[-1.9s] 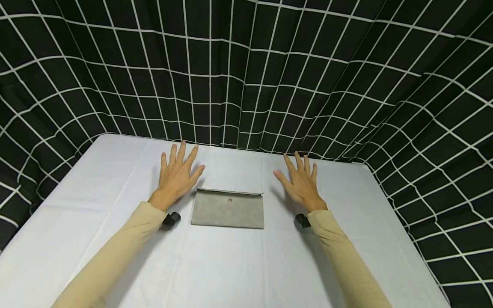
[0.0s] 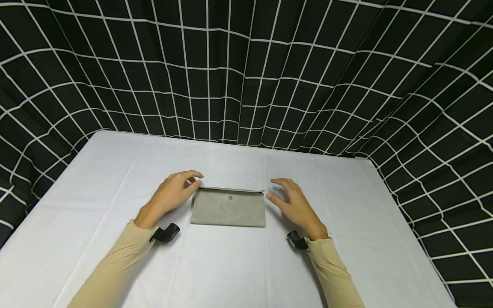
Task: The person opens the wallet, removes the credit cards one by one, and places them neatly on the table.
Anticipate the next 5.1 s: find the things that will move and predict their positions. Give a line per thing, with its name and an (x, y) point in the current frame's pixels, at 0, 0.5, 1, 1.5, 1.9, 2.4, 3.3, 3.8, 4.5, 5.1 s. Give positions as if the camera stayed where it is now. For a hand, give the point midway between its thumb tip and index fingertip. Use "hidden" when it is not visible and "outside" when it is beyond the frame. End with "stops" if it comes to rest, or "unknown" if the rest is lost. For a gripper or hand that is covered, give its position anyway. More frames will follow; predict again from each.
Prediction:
grey folding wallet: (229, 208) (229, 207) (229, 206) (229, 204) (229, 203) (229, 203) (229, 207) (228, 220) stops
left hand: (206, 179) (204, 186) (202, 184) (203, 180) (204, 184) (204, 185) (205, 186) (204, 190) (200, 209) (200, 222)
right hand: (274, 189) (267, 197) (266, 200) (266, 198) (268, 199) (271, 203) (272, 221) (267, 214) (255, 207) (243, 207)

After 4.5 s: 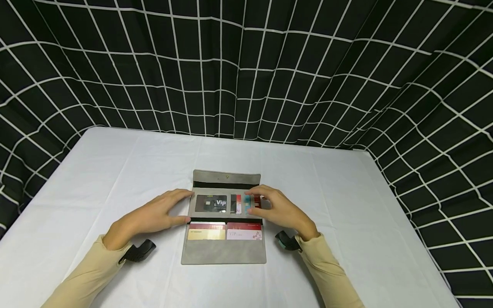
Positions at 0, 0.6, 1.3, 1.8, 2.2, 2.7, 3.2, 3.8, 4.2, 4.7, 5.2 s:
left hand: (196, 205) (196, 218) (196, 220) unknown
right hand: (252, 202) (240, 202) (237, 207) (237, 207) (237, 207) (238, 207) stops

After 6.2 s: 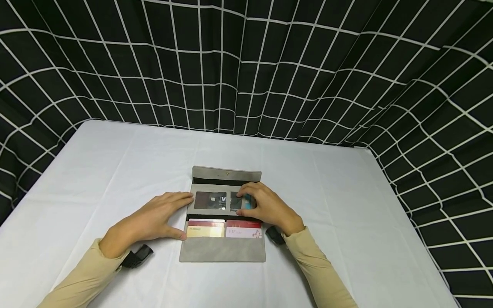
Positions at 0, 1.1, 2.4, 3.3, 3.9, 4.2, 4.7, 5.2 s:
black VIP card: (224, 201) (225, 201) (232, 201) (242, 201) (254, 197) (254, 197) (256, 192) (255, 190)
right hand: (242, 205) (242, 205) (246, 205) (255, 203) (268, 200) (269, 199) (270, 193) (270, 190)

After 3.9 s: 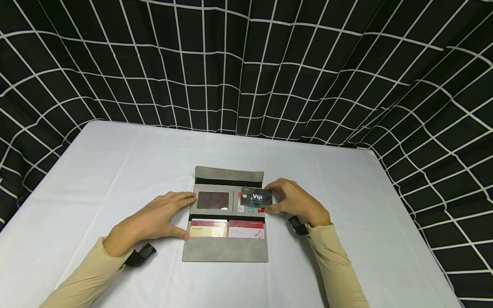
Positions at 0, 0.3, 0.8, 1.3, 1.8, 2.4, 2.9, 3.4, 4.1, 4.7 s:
black VIP card: (257, 198) (257, 197) (259, 192) (258, 190) (261, 184) (271, 178) (279, 172) (285, 168) (285, 164) (285, 163)
right hand: (270, 201) (271, 199) (273, 194) (272, 190) (275, 186) (285, 179) (294, 173) (301, 167) (300, 161) (300, 159)

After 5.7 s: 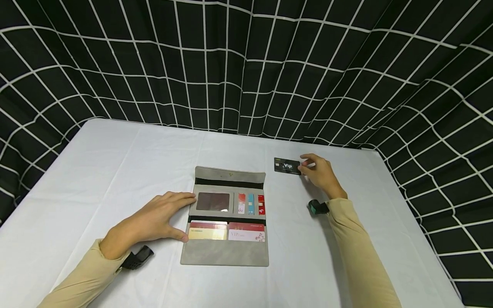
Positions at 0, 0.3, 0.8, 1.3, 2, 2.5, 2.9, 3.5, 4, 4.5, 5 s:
right hand: (305, 162) (302, 165) (295, 169) (285, 173) (270, 180) (254, 192) (246, 201) (245, 209) stops

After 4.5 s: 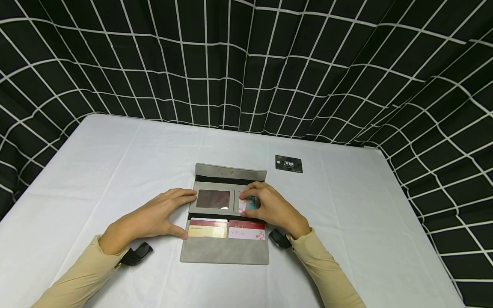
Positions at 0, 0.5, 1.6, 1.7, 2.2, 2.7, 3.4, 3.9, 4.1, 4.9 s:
pink card with red circles: (243, 203) (243, 202) (247, 202) (248, 202) (249, 201) (251, 201) (253, 201) (254, 201) (255, 201) (262, 192)
right hand: (246, 207) (246, 206) (257, 203) (258, 203) (259, 202) (260, 204) (264, 201) (265, 200) (266, 200) (273, 194)

